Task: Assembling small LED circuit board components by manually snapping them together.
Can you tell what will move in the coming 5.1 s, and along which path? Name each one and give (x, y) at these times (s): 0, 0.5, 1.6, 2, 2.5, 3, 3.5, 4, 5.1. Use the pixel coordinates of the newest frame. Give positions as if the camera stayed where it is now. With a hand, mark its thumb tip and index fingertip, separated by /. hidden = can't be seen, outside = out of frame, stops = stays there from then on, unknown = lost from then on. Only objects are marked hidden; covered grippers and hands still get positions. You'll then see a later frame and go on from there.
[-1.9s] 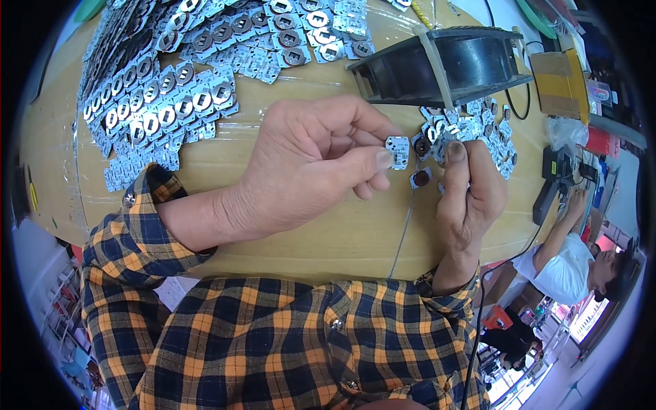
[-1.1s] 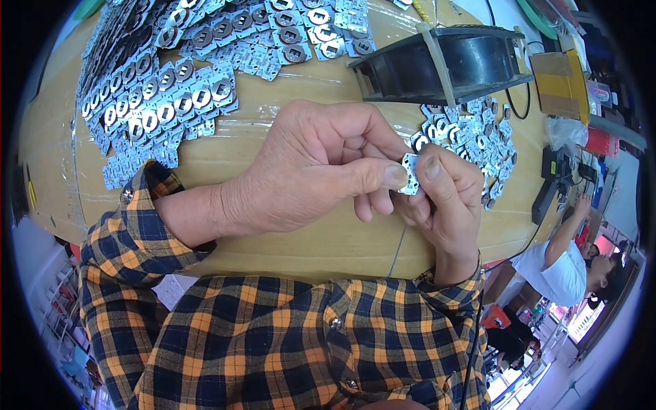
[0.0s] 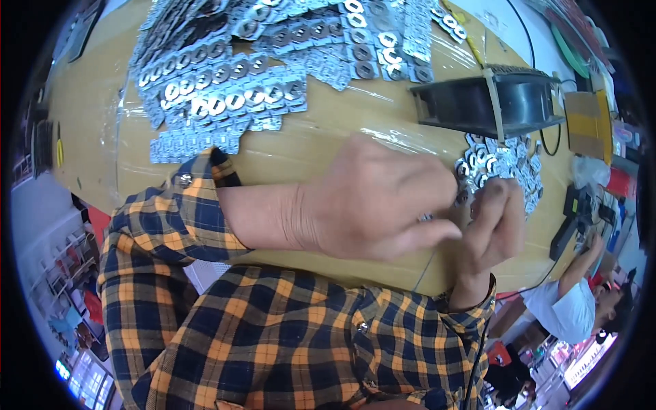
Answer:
silver coin cell battery: hidden (468, 157) (441, 173) (460, 174) (433, 203) (437, 208) hidden hidden hidden
strip of LED circuit boards: hidden hidden hidden (384, 162) (403, 208) (393, 201) (393, 200) (415, 181) hidden
left hand: (449, 221)/(437, 202) (360, 60)/(356, 54) (336, 121)/(360, 98) (384, 145)/(394, 138) (415, 206)/(414, 197) (401, 214)/(406, 202) (394, 215)/(392, 200) (409, 187)/(425, 177) (391, 179)/(430, 162)
right hand: (486, 183)/(479, 192) (468, 162)/(474, 166) (441, 173)/(446, 178) (463, 181)/(455, 188) (451, 200)/(435, 216) (444, 210)/(435, 225) (422, 216)/(425, 216) (461, 180)/(444, 203) (446, 185)/(436, 200)

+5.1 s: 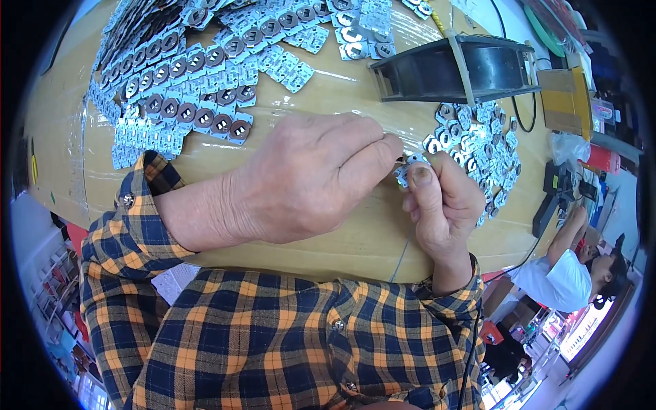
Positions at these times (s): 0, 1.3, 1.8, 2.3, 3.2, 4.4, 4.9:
strip of LED circuit boards: hidden (377, 170) (384, 186) (382, 162) (377, 166) (379, 156) (378, 158)
small LED circuit board: hidden hidden hidden (415, 172) (452, 161) hidden hidden
left hand: (358, 162)/(398, 141) (391, 182)/(398, 169) (398, 184)/(395, 168) (378, 167)/(401, 155) (386, 180)/(399, 169) (392, 164)/(400, 151) (403, 162)/(412, 150)
right hand: (418, 165)/(408, 183) (428, 180)/(417, 194) (426, 174)/(407, 210) (429, 160)/(418, 192) (475, 154)/(462, 184) (464, 159)/(448, 178) (455, 162)/(438, 201)

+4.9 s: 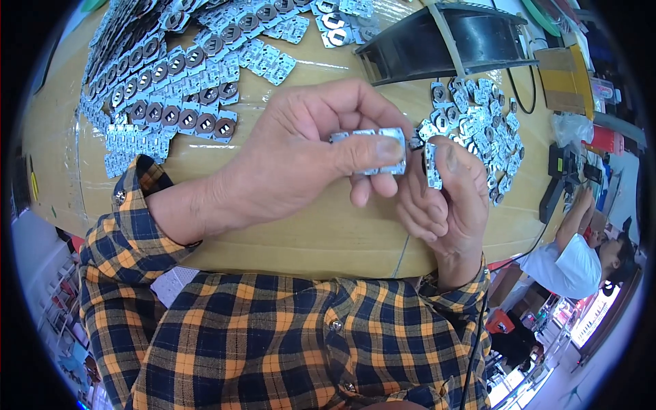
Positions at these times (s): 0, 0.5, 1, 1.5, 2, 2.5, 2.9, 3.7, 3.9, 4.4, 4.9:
strip of LED circuit boards: (369, 147) (373, 142) (376, 138) (374, 140) (379, 126) (393, 142) (394, 147) (389, 141) (386, 142) (382, 140) (386, 144)
small LED circuit board: (433, 166) (426, 155) (419, 152) (425, 148) hidden hidden hidden hidden hidden hidden hidden
small LED circuit board: hidden hidden hidden hidden hidden hidden hidden (431, 153) (418, 156) (412, 155) (417, 155)
left hand: (395, 149)/(405, 136) (375, 153)/(401, 126) (372, 144)/(394, 122) (380, 151)/(397, 127) (375, 135)/(388, 113) (386, 147)/(397, 124) (387, 153)/(396, 132) (386, 149)/(402, 132) (378, 146)/(398, 128) (372, 147)/(396, 128) (371, 145)/(397, 124)
right hand: (453, 146)/(437, 189) (445, 141)/(432, 173) (437, 138)/(425, 179) (446, 138)/(437, 166) (469, 128)/(461, 154) (432, 148)/(418, 168) (435, 151)/(418, 172) (453, 140)/(430, 177) (440, 140)/(424, 174) (429, 144)/(414, 179) (436, 138)/(425, 174)

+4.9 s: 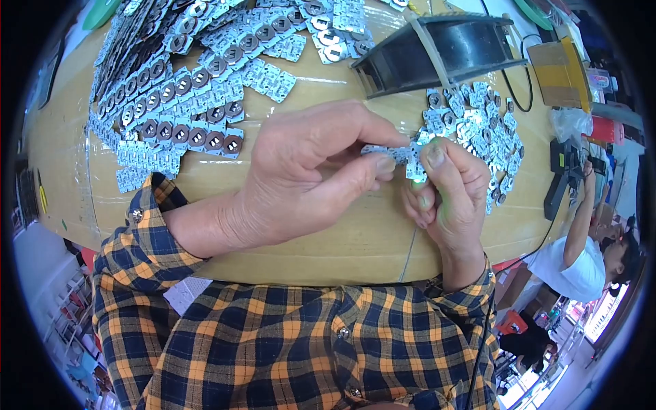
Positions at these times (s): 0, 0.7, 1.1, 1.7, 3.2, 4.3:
silver coin cell battery: hidden (464, 138) (476, 142) (422, 180) hidden (445, 179)
strip of LED circuit boards: (385, 154) (377, 137) (387, 143) (400, 176) (393, 158) (401, 174)
left hand: (371, 155)/(395, 134) (376, 145)/(388, 122) (382, 146)/(392, 126) (389, 177)/(396, 162) (378, 159)/(393, 146) (389, 174)/(396, 157)
right hand: (433, 145)/(424, 180) (462, 139)/(464, 165) (480, 145)/(466, 166) (426, 176)/(412, 185) (429, 153)/(420, 184) (451, 185)/(435, 198)

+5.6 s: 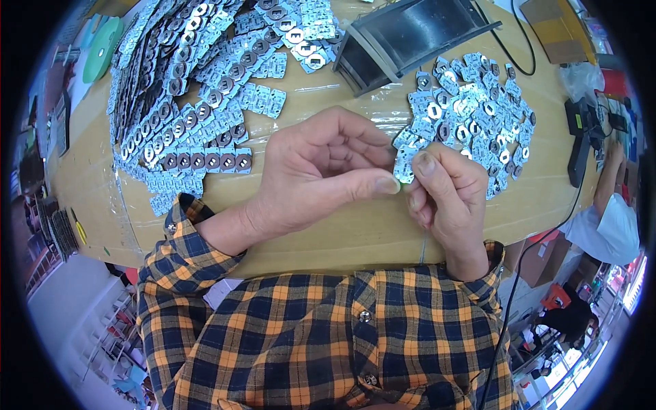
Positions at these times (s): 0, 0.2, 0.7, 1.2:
silver coin cell battery: hidden hidden (479, 147) (436, 177)
strip of LED circuit boards: hidden hidden (258, 32) (366, 170)
left hand: (383, 167)/(384, 147) (378, 183)/(380, 164) (252, 101)/(259, 84) (341, 170)/(366, 140)
right hand: (420, 158)/(407, 188) (418, 157)/(407, 188) (481, 152)/(465, 162) (446, 176)/(423, 195)

